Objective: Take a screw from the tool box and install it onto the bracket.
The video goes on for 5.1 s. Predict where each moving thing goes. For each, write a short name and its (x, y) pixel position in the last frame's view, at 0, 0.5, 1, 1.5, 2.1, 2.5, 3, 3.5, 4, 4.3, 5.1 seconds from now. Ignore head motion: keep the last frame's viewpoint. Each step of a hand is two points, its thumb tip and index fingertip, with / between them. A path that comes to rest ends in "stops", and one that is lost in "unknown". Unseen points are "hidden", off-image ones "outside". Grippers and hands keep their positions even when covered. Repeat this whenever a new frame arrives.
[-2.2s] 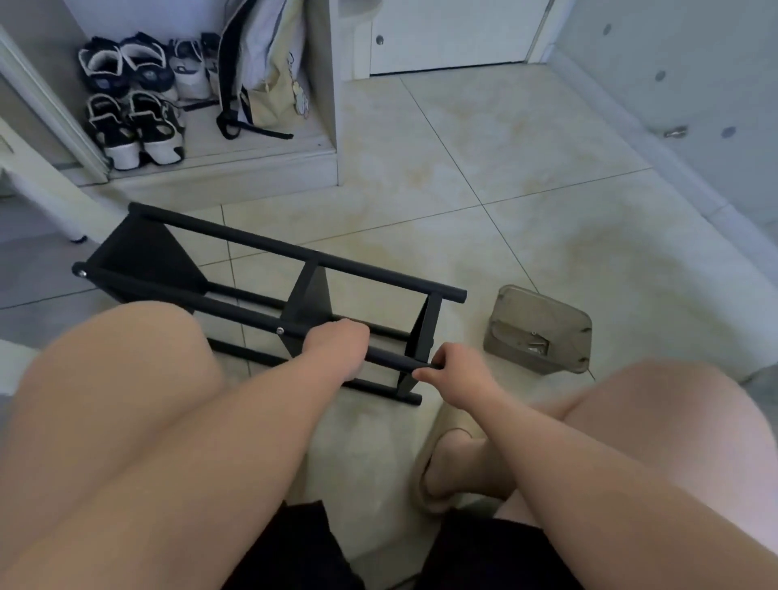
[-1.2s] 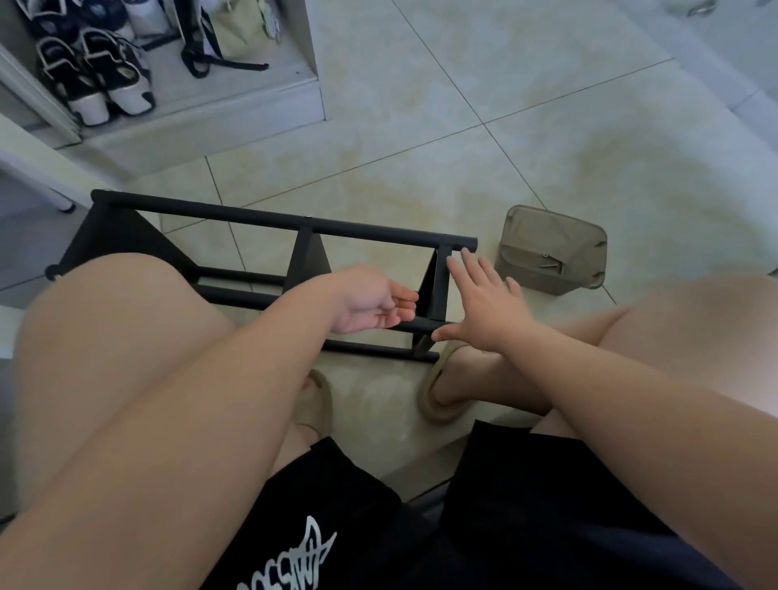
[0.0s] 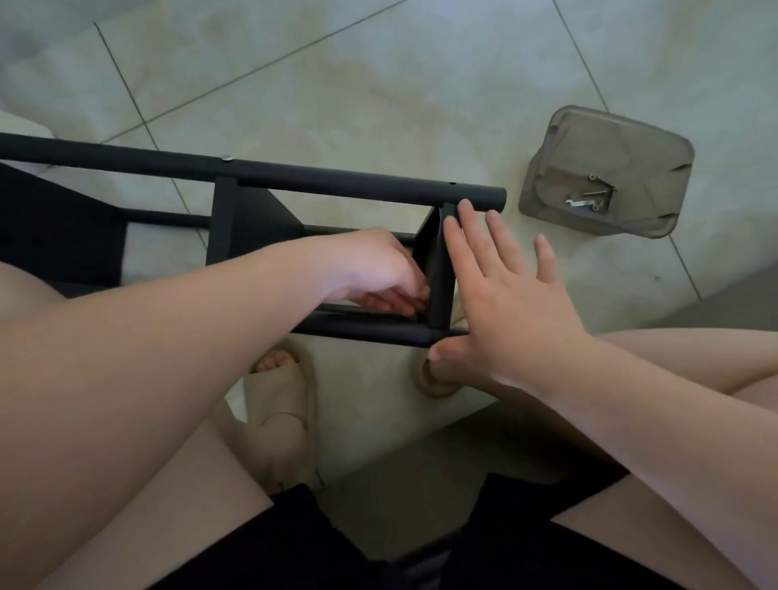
left hand: (423, 292)/(426, 294) (424, 318)/(428, 318) (421, 313)/(427, 313) (426, 312)/(428, 314) (424, 311)/(427, 316) (429, 312)/(429, 313) (429, 309)/(429, 313) (428, 311)/(429, 312) (427, 310)/(429, 313) (421, 310)/(430, 312) (429, 312)/(428, 316)

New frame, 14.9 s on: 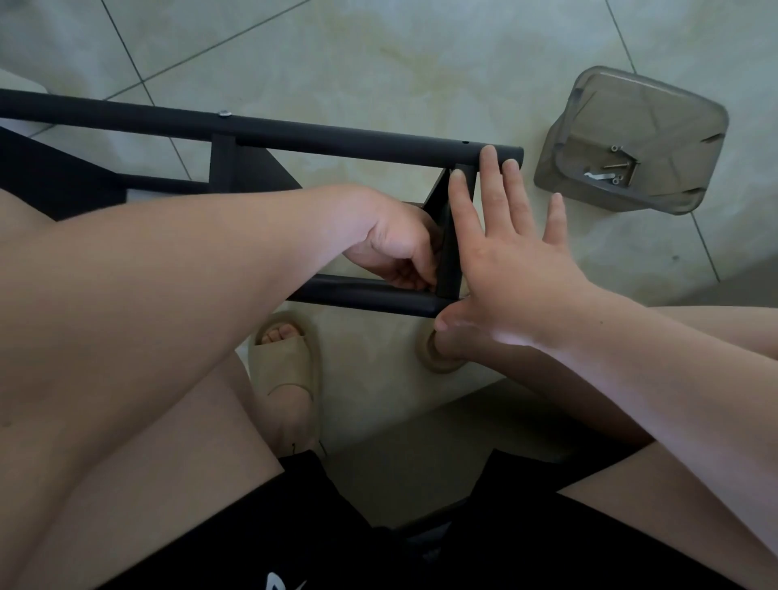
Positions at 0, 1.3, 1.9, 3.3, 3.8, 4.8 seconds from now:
black three-tier metal rack: (244, 169) (237, 140) (234, 136) stops
left hand: (430, 285)/(451, 278) (433, 278)/(440, 275) (432, 280)/(436, 282) (430, 278)/(437, 278) (433, 276)/(436, 278) (425, 276)/(441, 269)

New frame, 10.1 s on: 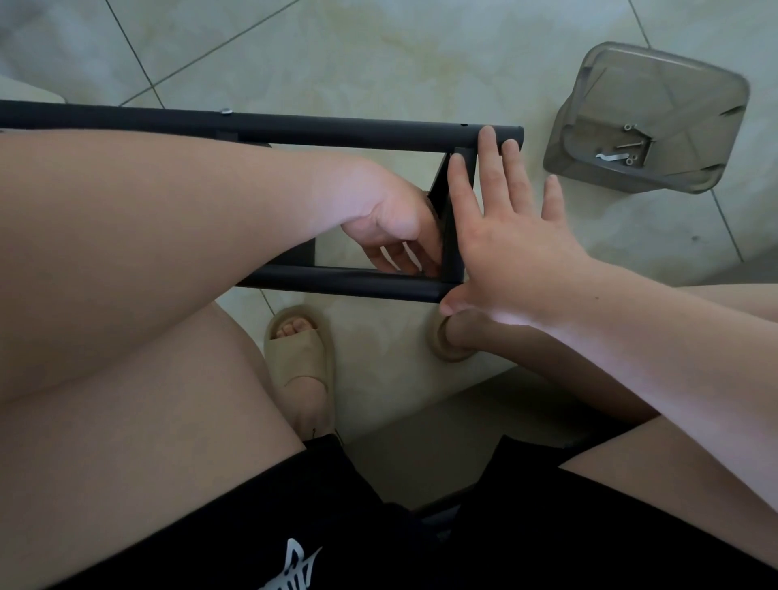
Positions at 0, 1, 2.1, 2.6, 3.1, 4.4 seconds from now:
black three-tier metal rack: (237, 133) (238, 131) (239, 134) (237, 124) (201, 95) (241, 111)
left hand: (437, 261)/(442, 267) (436, 264)/(445, 264) (434, 266)/(441, 269) (431, 250)/(444, 250) (321, 175)/(309, 155) outside
right hand: (431, 305)/(461, 146) (432, 303)/(460, 146) (432, 304)/(462, 146) (441, 284)/(459, 123) (439, 131)/(438, 62) outside

